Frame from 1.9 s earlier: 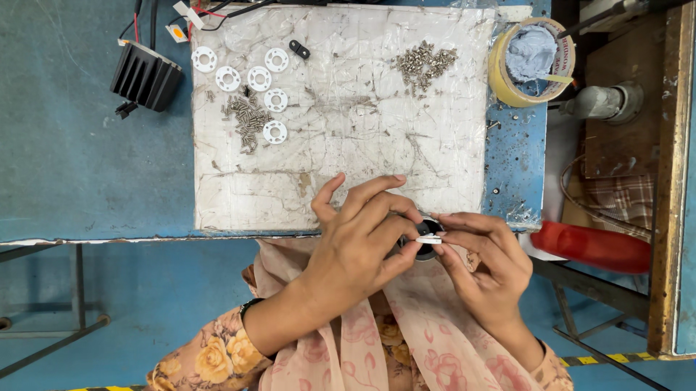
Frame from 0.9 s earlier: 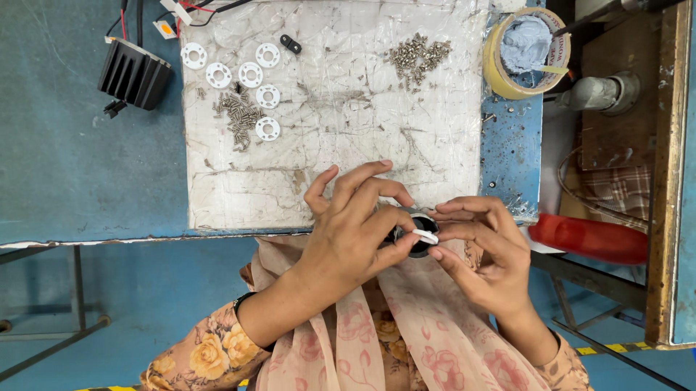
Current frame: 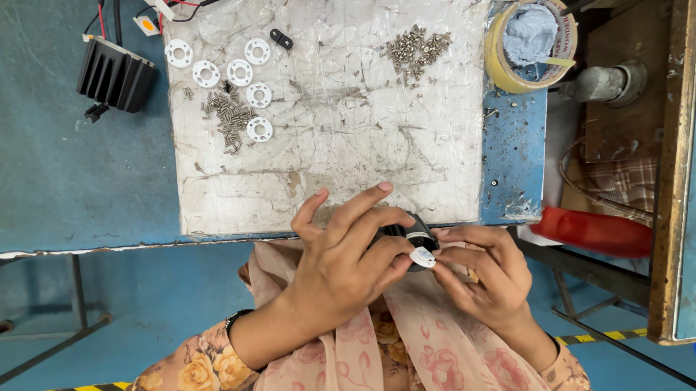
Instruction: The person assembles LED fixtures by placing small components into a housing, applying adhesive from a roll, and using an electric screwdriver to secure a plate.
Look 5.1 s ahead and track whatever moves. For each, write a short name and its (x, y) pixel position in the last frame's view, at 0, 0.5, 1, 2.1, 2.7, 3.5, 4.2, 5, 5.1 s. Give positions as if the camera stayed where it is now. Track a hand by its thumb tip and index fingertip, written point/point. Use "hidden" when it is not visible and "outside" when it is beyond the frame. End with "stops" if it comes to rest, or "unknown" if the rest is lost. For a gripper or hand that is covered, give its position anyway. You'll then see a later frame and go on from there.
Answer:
left hand: (407, 253)/(397, 254) (404, 256)/(391, 257) (392, 260)/(403, 258) (398, 249)/(393, 260) (396, 259)/(406, 257) (398, 251)/(402, 256) (404, 248)/(395, 243) (418, 260)/(401, 236) (412, 259)/(398, 227)
right hand: (429, 257)/(444, 249) (424, 261)/(437, 252) (420, 261)/(435, 248) (420, 263)/(429, 253) (423, 262)/(432, 254) (415, 261)/(429, 248) (422, 252)/(434, 244) (425, 245)/(434, 239) (424, 246)/(435, 239)

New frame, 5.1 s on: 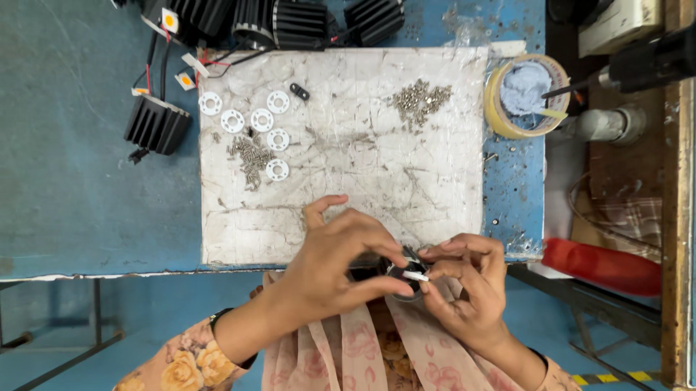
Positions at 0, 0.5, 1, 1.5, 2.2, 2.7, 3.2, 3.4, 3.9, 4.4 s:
black finned cylindrical lamp housing: (403, 270) (398, 265) (397, 262) (400, 266) (397, 271) (400, 272) (405, 265) (408, 263) stops
white round LED plate: (415, 277) (414, 267) (412, 263) (413, 264) (406, 272) (403, 271) (407, 266) (410, 263) (415, 254) (412, 259)
left hand: (405, 289)/(393, 259) (322, 164)/(330, 169) (330, 198)/(353, 192) (396, 285)/(401, 274) (398, 300)/(397, 274) (401, 294)/(392, 270) (403, 289)/(395, 265) (402, 285)/(399, 260) (397, 280)/(407, 255) (392, 272)/(403, 248)
right hand: (420, 275)/(431, 270) (421, 267)/(431, 263) (420, 263)/(428, 259) (421, 265)/(429, 259) (418, 278)/(422, 266) (416, 278)/(423, 267) (420, 271)/(429, 260) (425, 263)/(432, 257) (428, 264)/(432, 251) (409, 293)/(427, 245)

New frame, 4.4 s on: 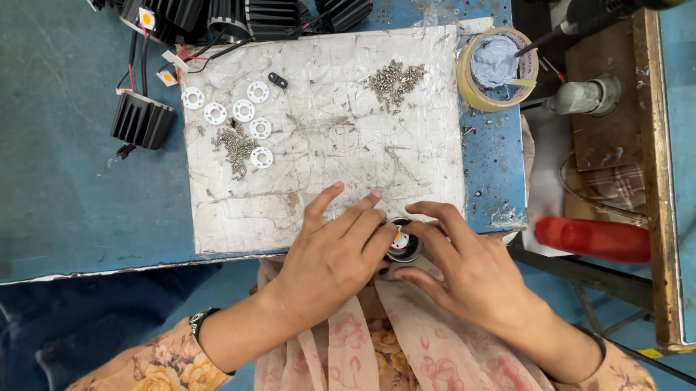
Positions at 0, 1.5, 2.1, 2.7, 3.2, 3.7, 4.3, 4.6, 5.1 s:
left hand: (381, 252)/(389, 227) (378, 248)/(388, 244) (384, 242)/(382, 244) (386, 248)/(391, 252) (382, 250)/(392, 250) (382, 251)/(391, 253) (386, 256)/(392, 252) (387, 256)/(389, 255) (387, 257)/(383, 261)
right hand: (400, 274)/(413, 225) (405, 266)/(429, 236) (411, 262)/(431, 227) (417, 267)/(432, 225) (422, 267)/(431, 225) (417, 267)/(428, 229) (407, 279)/(425, 230) stops

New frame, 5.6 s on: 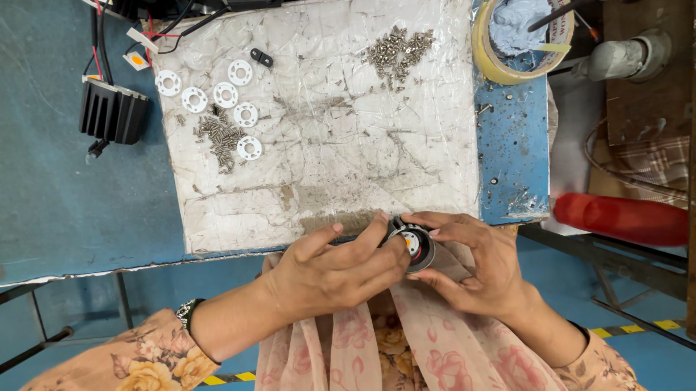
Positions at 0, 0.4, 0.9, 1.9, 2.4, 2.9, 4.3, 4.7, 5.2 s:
black finned cylindrical lamp housing: (413, 244) (411, 245) (412, 250) (418, 260) hidden hidden (420, 247) (417, 237) (413, 233)
white round LED plate: (410, 244) (408, 244) (408, 249) (421, 262) hidden hidden (421, 248) (419, 239) hidden
left hand: (392, 258)/(389, 259) (396, 261)/(393, 254) (391, 262)/(390, 262) (398, 282)/(398, 277) (404, 236)/(414, 228) unknown
right hand: (409, 274)/(440, 232) (409, 272)/(437, 231) (449, 273)/(476, 227) outside outside outside (421, 100)/(427, 90) (466, 185)/(464, 174) (438, 248)/(436, 230)

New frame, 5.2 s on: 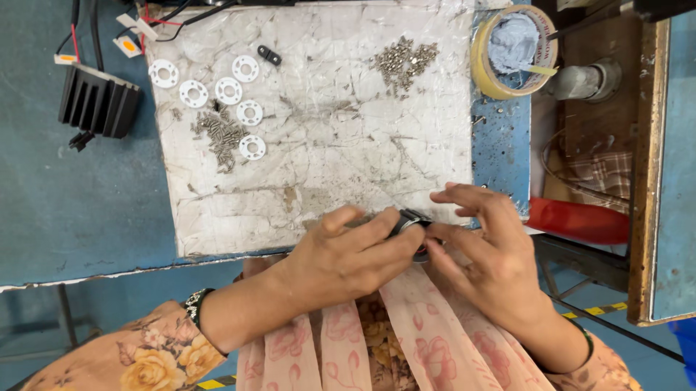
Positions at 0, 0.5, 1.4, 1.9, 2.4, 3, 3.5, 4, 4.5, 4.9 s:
black finned cylindrical lamp housing: (411, 230) (414, 226) (426, 242) (426, 227) (418, 222) (418, 221) (416, 223) (418, 225) (417, 222) (420, 227)
white round LED plate: hidden hidden (426, 242) (426, 228) (420, 224) stops
green and black electric screwdriver: (663, 7) outside outside (623, 244) (599, 242) (587, 237) (575, 226) (576, 236) (549, 224) (619, 252)
left hand: (400, 253)/(402, 246) (405, 249)/(404, 244) (406, 260)/(413, 252) (408, 247)/(405, 242) (406, 246)/(405, 235) (414, 249)/(404, 232) (415, 252)/(404, 235) (406, 248)/(404, 237) (400, 237)/(399, 232) (403, 231)/(400, 239)

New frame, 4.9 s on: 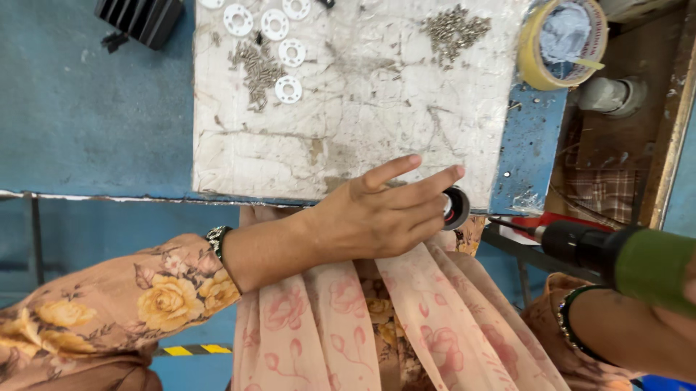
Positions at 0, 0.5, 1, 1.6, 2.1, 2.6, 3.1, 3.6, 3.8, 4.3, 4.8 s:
black finned cylindrical lamp housing: (449, 207) (437, 207) (434, 208) (428, 208) (423, 210) (422, 213) (422, 212) (420, 215) (422, 217) (422, 197) (417, 184)
white round LED plate: (446, 205) (436, 208) (433, 205) (428, 205) (423, 206) (423, 209) (422, 207) (421, 214) (424, 213) (424, 197) (420, 184)
green and black electric screwdriver: (642, 264) (596, 251) (639, 236) hidden hidden hidden (663, 87) stops
left hand: (430, 208)/(424, 216) (418, 233)/(455, 196) (409, 229)/(437, 177) (398, 230)/(446, 174) (398, 227)/(435, 178) (398, 234)/(431, 174) (397, 225)/(429, 167) (397, 230)/(428, 179) (415, 243)/(427, 181) (405, 226)/(437, 140) (405, 222)/(432, 150)
right hand: outside/(693, 295) outside/(658, 290) (670, 304)/(648, 254) (420, 251)/(459, 219) (420, 236)/(424, 211) (404, 241)/(436, 203) (411, 230)/(431, 195) (402, 232)/(433, 202) (407, 247)/(444, 202) (491, 208)/(504, 207) (400, 215)/(448, 158)

